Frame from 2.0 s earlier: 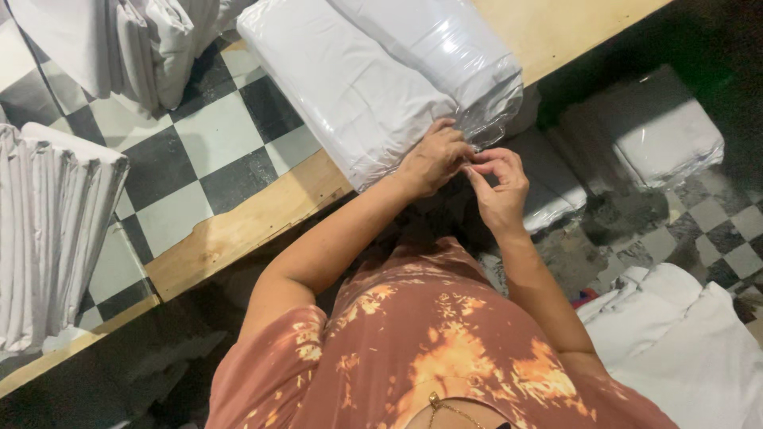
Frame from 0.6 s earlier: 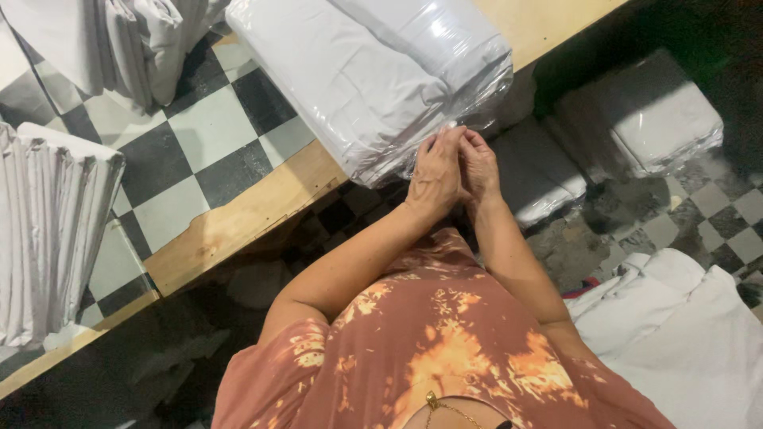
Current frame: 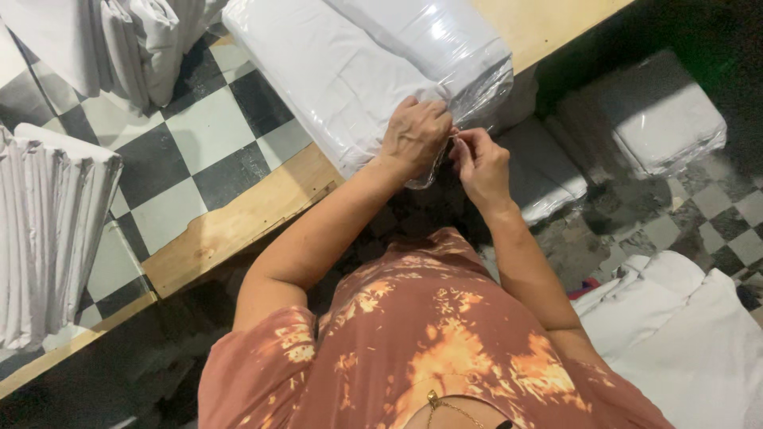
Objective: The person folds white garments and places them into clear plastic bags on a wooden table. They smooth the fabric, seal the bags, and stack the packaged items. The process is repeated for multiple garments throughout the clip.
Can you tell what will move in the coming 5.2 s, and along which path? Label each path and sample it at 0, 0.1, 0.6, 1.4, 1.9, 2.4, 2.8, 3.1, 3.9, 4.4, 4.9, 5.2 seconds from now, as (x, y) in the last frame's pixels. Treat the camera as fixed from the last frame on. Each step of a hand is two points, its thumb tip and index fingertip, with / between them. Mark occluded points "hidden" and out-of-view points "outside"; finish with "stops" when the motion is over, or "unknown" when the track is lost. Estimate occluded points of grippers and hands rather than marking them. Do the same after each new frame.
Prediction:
plastic-wrapped white linen bundle: (372, 69) (373, 69) (383, 74) (462, 177) (556, 244) (556, 173) (570, 162) (580, 147) stops
left hand: (449, 129)/(442, 129) (447, 126)/(440, 119) (305, 95)/(271, 97) (398, 197)/(373, 171) (490, 236)/(463, 232) (485, 219)/(484, 231) (501, 214)/(492, 224) (522, 212)/(510, 209) (385, 64)/(366, 55) outside outside (412, 34)/(370, 50)
right hand: (458, 141)/(456, 139) (456, 145)/(461, 146) (566, 28)/(552, 41) (580, 175)/(543, 172) (616, 243)/(589, 246) (568, 174)/(569, 185) (546, 194)/(561, 194) (543, 226)/(555, 223) outside outside outside outside

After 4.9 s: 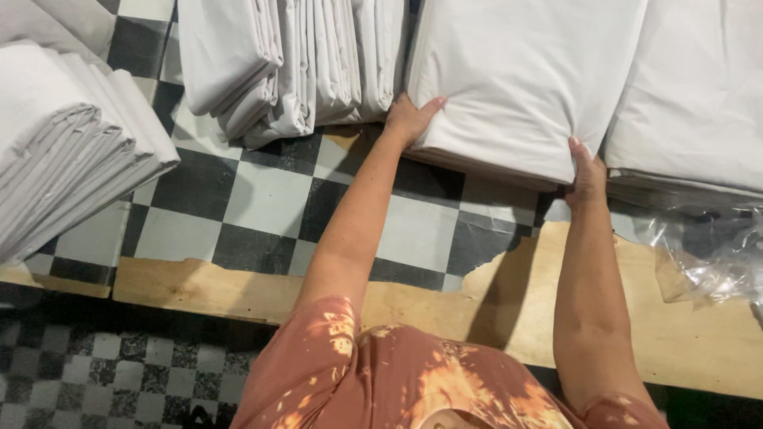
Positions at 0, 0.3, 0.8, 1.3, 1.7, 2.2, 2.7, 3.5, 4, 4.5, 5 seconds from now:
stack of folded white linens: (520, 81) (515, 150) (493, 200) (495, 177) (478, 190) stops
clear plastic bag: (706, 253) (706, 253) (706, 253) (706, 253) (706, 253) (706, 253) (635, 274) (500, 215) (482, 153) (471, 172) (471, 177)
left hand: (445, 102)/(402, 98) (427, 193)/(389, 173) (410, 234)/(383, 205) (449, 206)/(424, 181) (445, 234)/(431, 186) (425, 234)/(417, 184) (484, 265)/(498, 249) (317, 152)/(326, 181) (334, 159)/(351, 152) (326, 211)/(341, 211) (343, 219)/(344, 218)
right hand: (573, 143)/(567, 141) (566, 235)/(565, 225) (553, 200)/(607, 162) (572, 177)/(605, 182) (474, 217)/(486, 184) (615, 293)/(655, 296) (604, 260)/(591, 260) (738, 183)/(722, 190) unknown

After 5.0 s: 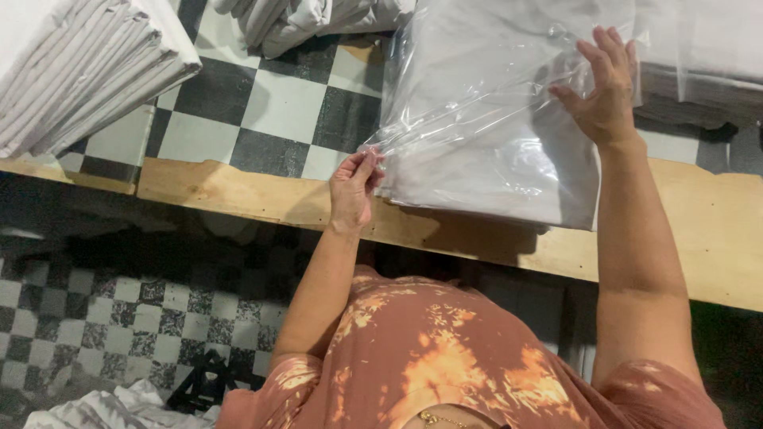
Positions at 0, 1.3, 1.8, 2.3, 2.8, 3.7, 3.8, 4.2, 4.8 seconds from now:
stack of folded white linens: (501, 110) (501, 110) (501, 110) (501, 110) (501, 110) (500, 142) (502, 143) (496, 120) (499, 127)
clear plastic bag: (501, 101) (510, 108) (494, 103) (501, 64) (505, 20) outside outside outside outside
left hand: (368, 157)/(370, 156) (396, 192)/(380, 155) (349, 103)/(367, 83) (339, 80)/(355, 76) unknown
right hand: (554, 88)/(586, 44) (592, 74)/(577, 99) (604, 129)/(602, 124) (630, 116)/(596, 110) unknown

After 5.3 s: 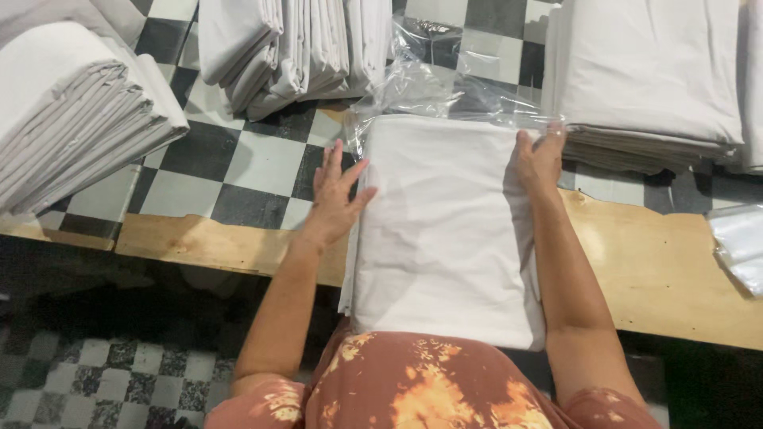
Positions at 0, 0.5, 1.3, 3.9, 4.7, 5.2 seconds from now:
clear plastic bag: (453, 86) (450, 81) (447, 86) (456, 50) (449, 99) (451, 96)
left hand: (375, 189)/(363, 157) (368, 161)/(355, 154) (342, 74)/(339, 74) (344, 42)/(347, 31) (354, 152)/(358, 132) (357, 164)/(354, 161)
right hand: (523, 133)/(554, 123) (517, 136)/(536, 130) (561, 114)/(560, 114) (689, 42)/(696, 37) (525, 176)/(525, 175) (522, 193)/(523, 197)

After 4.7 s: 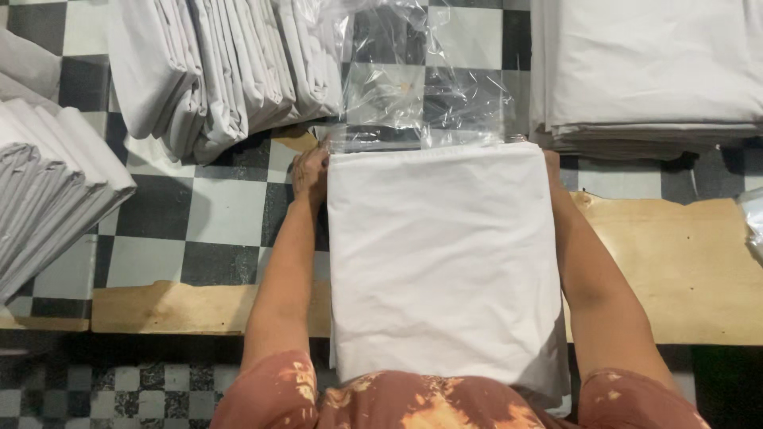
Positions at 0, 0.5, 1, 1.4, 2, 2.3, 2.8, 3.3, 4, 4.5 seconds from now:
stack of folded white linens: (444, 268) (444, 268) (444, 268) (444, 268) (444, 268) (450, 233) (451, 234) (470, 240) (435, 237) (417, 236)
clear plastic bag: (423, 83) (425, 80) (423, 91) (423, 79) (403, 83) (415, 81) (421, 84) (427, 94) (407, 87) (396, 88)
left hand: (333, 159)/(332, 138) (338, 171)/(334, 168) (337, 173)/(334, 170) (346, 190)/(340, 188) (343, 161)/(331, 152) (342, 158)/(334, 148) (349, 130)/(346, 136) (404, 163)/(393, 160) (472, 117)/(467, 114) (506, 137)/(498, 129)
right hand: (518, 151)/(519, 150) (518, 170)/(520, 173) (532, 155)/(527, 167) (526, 185)/(524, 181) (442, 156)/(447, 120) (367, 188)/(370, 144) (366, 186)/(371, 148) (411, 201)/(405, 167) (496, 149)/(510, 128) (491, 154)/(500, 136)

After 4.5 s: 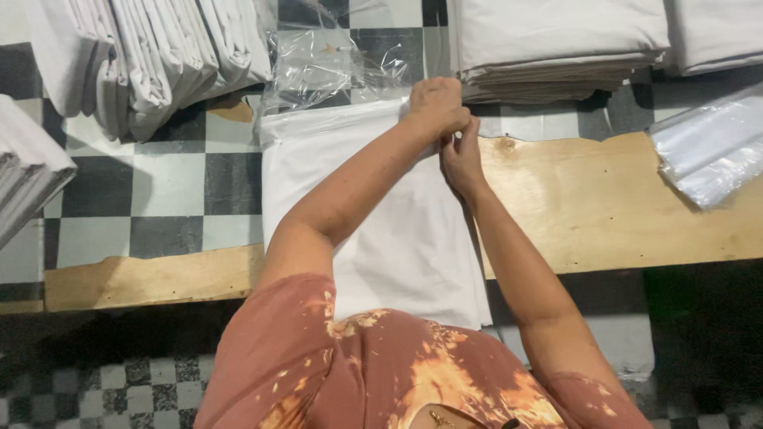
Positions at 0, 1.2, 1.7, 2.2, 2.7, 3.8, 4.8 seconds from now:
stack of folded white linens: (372, 219) (389, 206) (391, 204) (393, 206) (399, 227) (397, 213) (403, 209)
clear plastic bag: (343, 66) (354, 62) (351, 62) (366, 68) (380, 84) (387, 90) (378, 81)
left hand: (459, 113)/(452, 105) (470, 121)/(466, 107) (471, 108)/(474, 99) (480, 167)/(488, 139) (493, 230)/(500, 192) (368, 156)/(354, 116) (285, 154)/(282, 135)
right hand: (446, 132)/(455, 113) (458, 122)/(453, 123) (458, 116)/(460, 109) (474, 127)/(483, 126) (479, 148)/(482, 148) (479, 150)/(483, 131) (427, 133)/(426, 116)

